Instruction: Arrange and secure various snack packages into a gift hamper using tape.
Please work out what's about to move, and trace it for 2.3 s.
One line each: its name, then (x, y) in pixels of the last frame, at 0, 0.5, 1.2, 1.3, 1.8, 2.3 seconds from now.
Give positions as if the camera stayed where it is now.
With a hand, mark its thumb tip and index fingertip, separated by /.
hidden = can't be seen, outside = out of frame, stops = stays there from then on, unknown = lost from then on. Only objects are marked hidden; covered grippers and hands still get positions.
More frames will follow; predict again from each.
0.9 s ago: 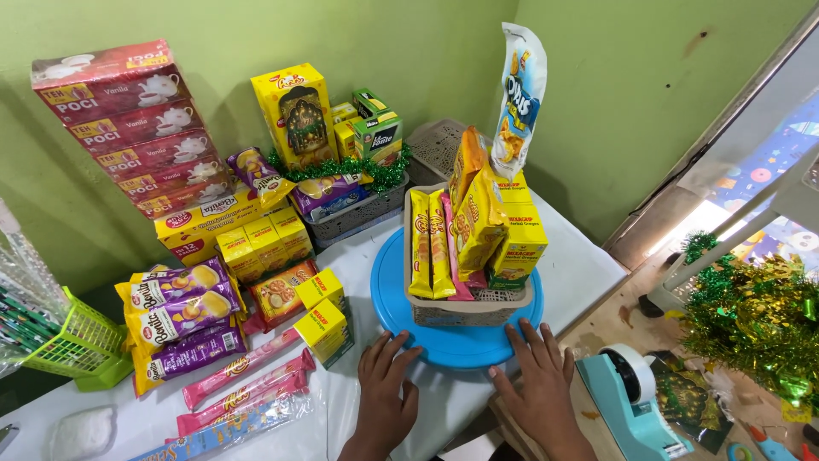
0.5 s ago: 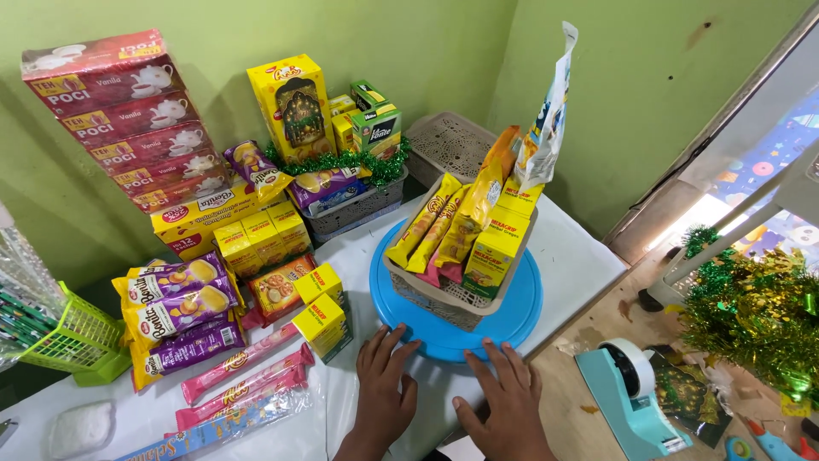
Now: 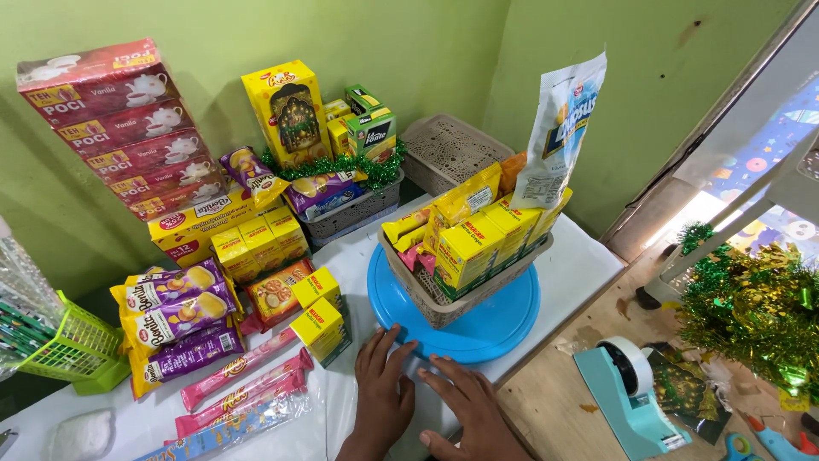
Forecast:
left hand: (404, 375)/(414, 344) (403, 374)/(413, 344) (403, 375)/(415, 342) (403, 375)/(415, 342) (405, 374)/(419, 343) (468, 380)/(481, 358)
right hand: (421, 429)/(423, 369) (492, 373)/(507, 325) (458, 409)/(466, 361) (450, 415)/(455, 367) (505, 422)/(506, 387) (707, 426)/(697, 414)

